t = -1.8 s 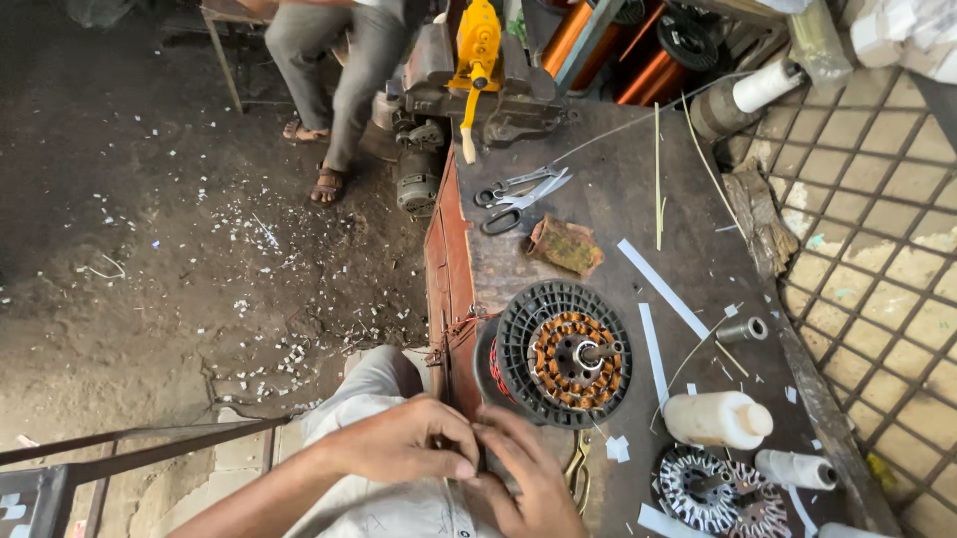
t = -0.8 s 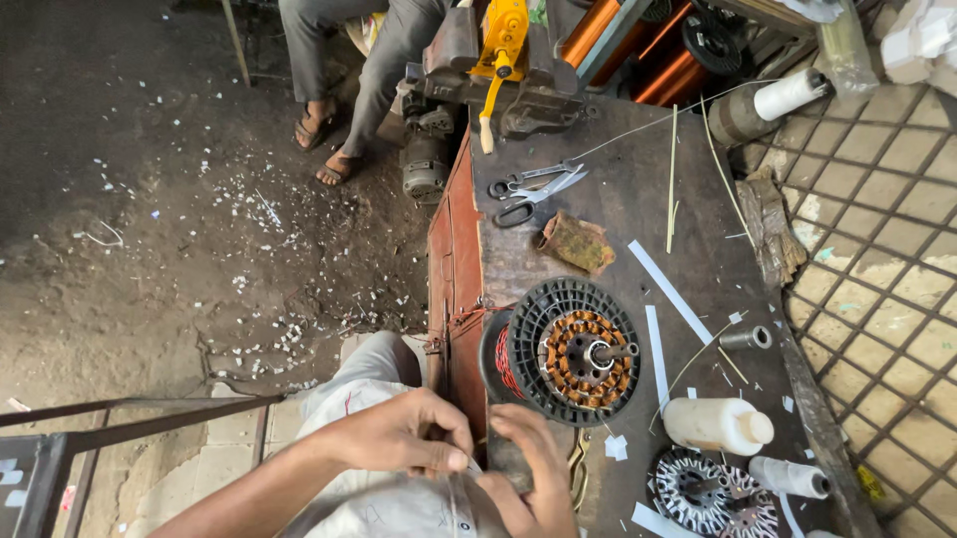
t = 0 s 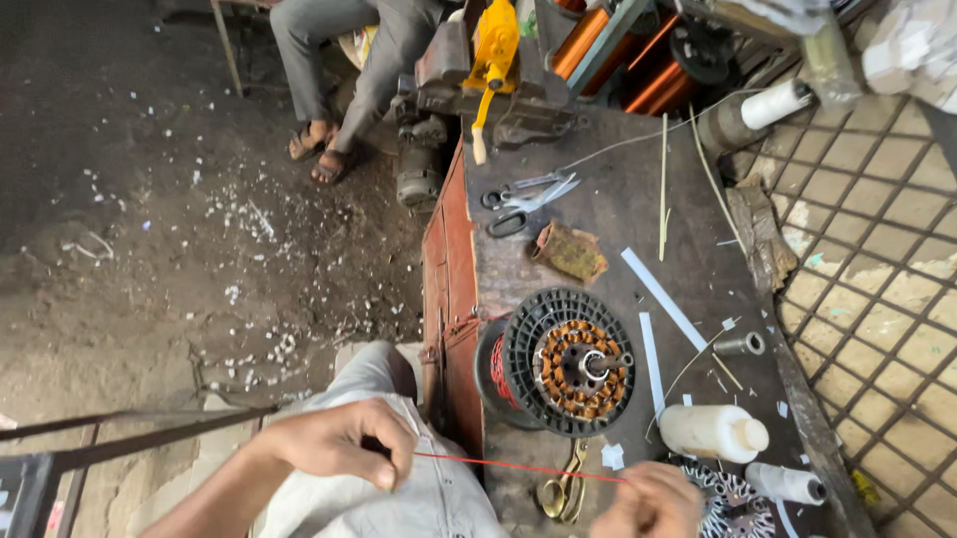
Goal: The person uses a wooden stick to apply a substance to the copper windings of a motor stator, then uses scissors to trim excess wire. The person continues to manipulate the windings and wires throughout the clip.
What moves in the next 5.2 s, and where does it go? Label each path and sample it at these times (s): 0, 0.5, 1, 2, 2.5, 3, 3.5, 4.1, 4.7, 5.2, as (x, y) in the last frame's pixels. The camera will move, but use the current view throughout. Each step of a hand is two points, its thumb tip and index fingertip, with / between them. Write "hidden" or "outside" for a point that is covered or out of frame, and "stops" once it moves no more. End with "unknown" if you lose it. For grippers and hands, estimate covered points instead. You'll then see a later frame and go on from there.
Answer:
thin red insulated wire: (516, 466) (571, 477) hidden hidden hidden (441, 378) (375, 374) hidden hidden (406, 351)
left hand: (386, 488)/(382, 484) (373, 375)/(373, 372) (478, 421)/(482, 426) (465, 428)/(467, 422) (461, 425)/(466, 417) (380, 342)/(386, 353) (181, 328)/(193, 335) (451, 398)/(447, 395) (447, 359)/(449, 354) (397, 342)/(397, 339)
right hand: (620, 470)/(630, 477) (549, 472)/(558, 462) (496, 430)/(504, 427) (495, 422)/(498, 418) (499, 398)/(503, 387) (480, 396)/(466, 394) (477, 404)/(466, 403) (459, 391)/(458, 394) (469, 380)/(462, 380) (411, 361)/(410, 362)

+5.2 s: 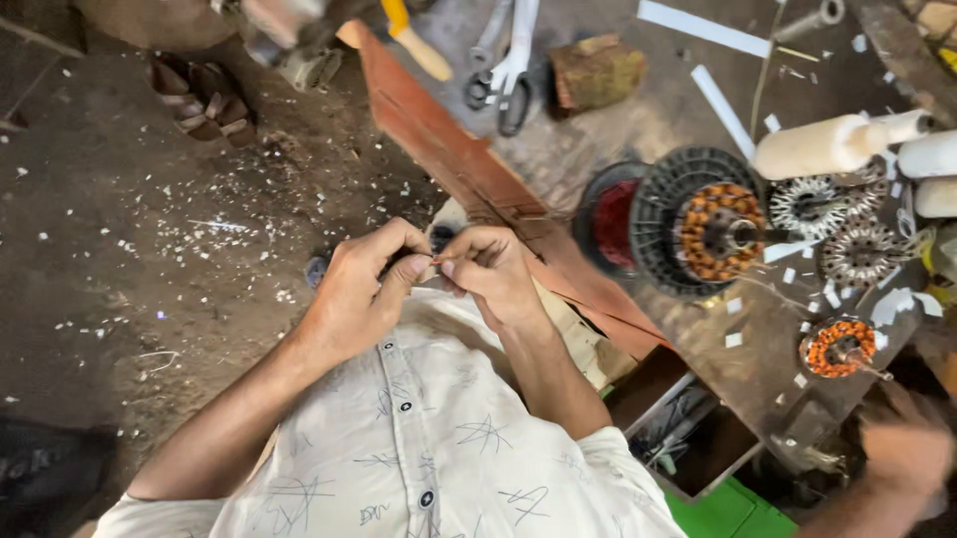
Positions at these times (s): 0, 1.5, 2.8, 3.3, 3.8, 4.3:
left hand: (421, 258)/(420, 255) outside outside outside outside outside
right hand: (444, 265)/(444, 266) outside outside outside outside outside

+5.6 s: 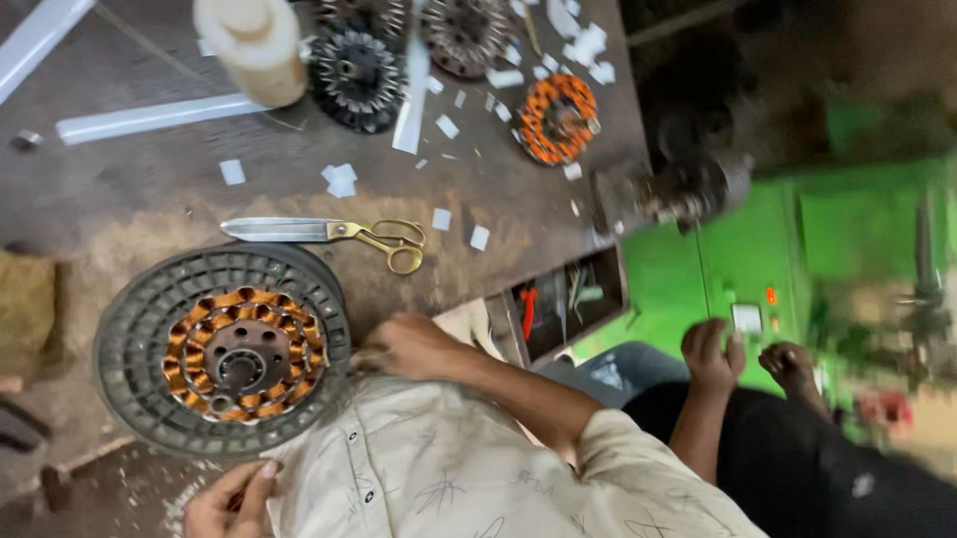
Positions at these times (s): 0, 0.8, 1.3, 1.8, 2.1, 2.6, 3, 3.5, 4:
thin red insulated wire: hidden hidden (240, 512) outside outside outside outside (273, 440) outside
left hand: (269, 469)/(272, 471) (281, 485)/(273, 475) outside/(223, 531) outside outside outside outside outside outside
right hand: (360, 369)/(377, 355) (289, 481)/(278, 476) (249, 496)/(245, 493) outside outside outside outside (226, 429)/(247, 432) outside

